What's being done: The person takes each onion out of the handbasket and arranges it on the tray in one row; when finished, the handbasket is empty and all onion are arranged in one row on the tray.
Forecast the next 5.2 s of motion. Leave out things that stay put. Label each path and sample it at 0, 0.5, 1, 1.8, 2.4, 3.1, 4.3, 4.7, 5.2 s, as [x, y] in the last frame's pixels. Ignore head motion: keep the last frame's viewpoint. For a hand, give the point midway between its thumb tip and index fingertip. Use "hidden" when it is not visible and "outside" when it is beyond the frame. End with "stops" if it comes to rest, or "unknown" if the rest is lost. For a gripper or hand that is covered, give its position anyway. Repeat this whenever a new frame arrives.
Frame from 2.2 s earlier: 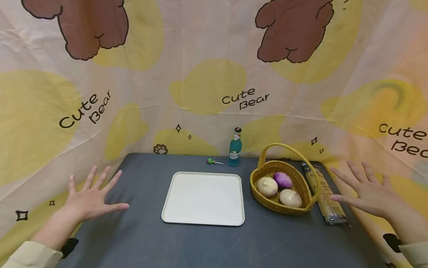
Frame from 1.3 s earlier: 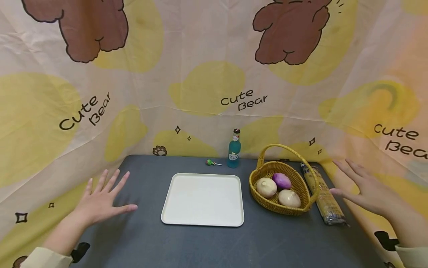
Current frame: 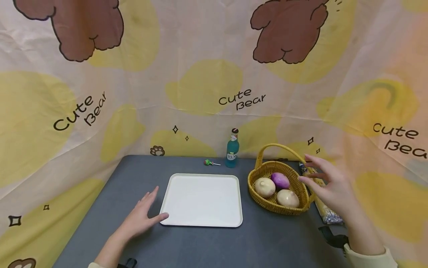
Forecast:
white onion: [264, 187] [264, 187] [264, 187] [264, 186] [262, 187] [263, 181] [244, 178] [237, 179] [226, 178]
left hand: [160, 200] [165, 207] [166, 211] [166, 212] unknown
right hand: [301, 170] [275, 175] [267, 178] [261, 185] [258, 188] [260, 181] [242, 178] [234, 178] [223, 177]

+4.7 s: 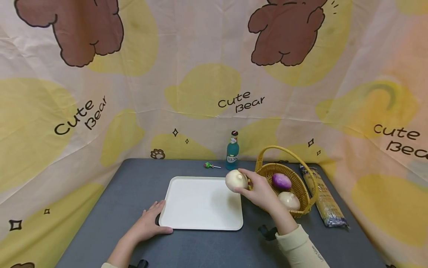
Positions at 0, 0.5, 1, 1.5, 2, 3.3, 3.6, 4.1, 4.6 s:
white onion: [236, 181] [225, 181] [216, 182] [205, 184] [195, 186] [180, 194] stops
right hand: [233, 180] [222, 180] [212, 182] [201, 183] [191, 185] [176, 191] [174, 191] [176, 190] [184, 184]

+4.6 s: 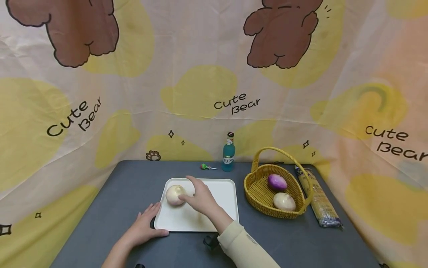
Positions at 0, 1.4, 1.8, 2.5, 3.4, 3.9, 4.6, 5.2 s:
right hand: [180, 186] [215, 174] [226, 172] [241, 174] [264, 177] [273, 181] [276, 194] [276, 195]

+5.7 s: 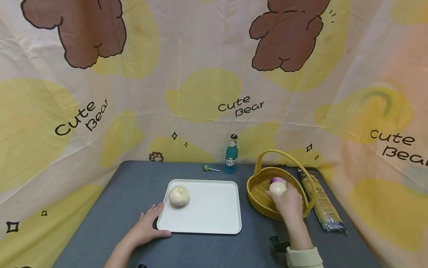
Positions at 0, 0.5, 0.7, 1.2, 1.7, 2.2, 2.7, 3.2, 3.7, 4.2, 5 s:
white onion: [279, 190] [267, 186] [263, 186] [254, 186] [247, 186] [237, 186] [229, 186] [218, 188] [210, 190] [206, 192] [203, 197]
right hand: [273, 189] [261, 185] [257, 185] [248, 186] [241, 185] [231, 185] [223, 185] [212, 186] [204, 187] [200, 191] [197, 195]

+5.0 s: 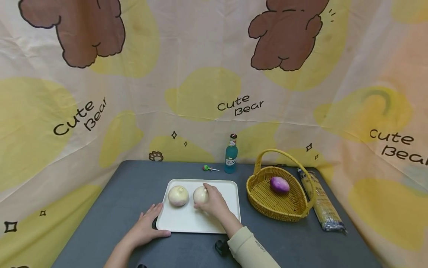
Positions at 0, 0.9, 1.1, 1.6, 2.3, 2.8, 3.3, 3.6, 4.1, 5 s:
right hand: [196, 195] [203, 188] [207, 185] [218, 182] [236, 180] [253, 178] [266, 174] [270, 174] [273, 180] [270, 176]

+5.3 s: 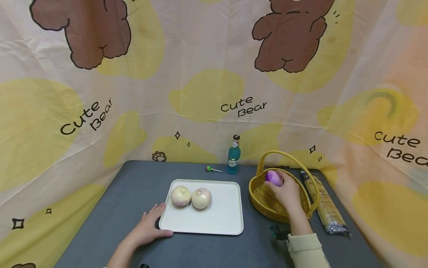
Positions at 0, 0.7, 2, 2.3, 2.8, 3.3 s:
purple onion: [274, 179] [257, 179] [227, 193] [224, 195] stops
right hand: [269, 176] [252, 178] [221, 192] stops

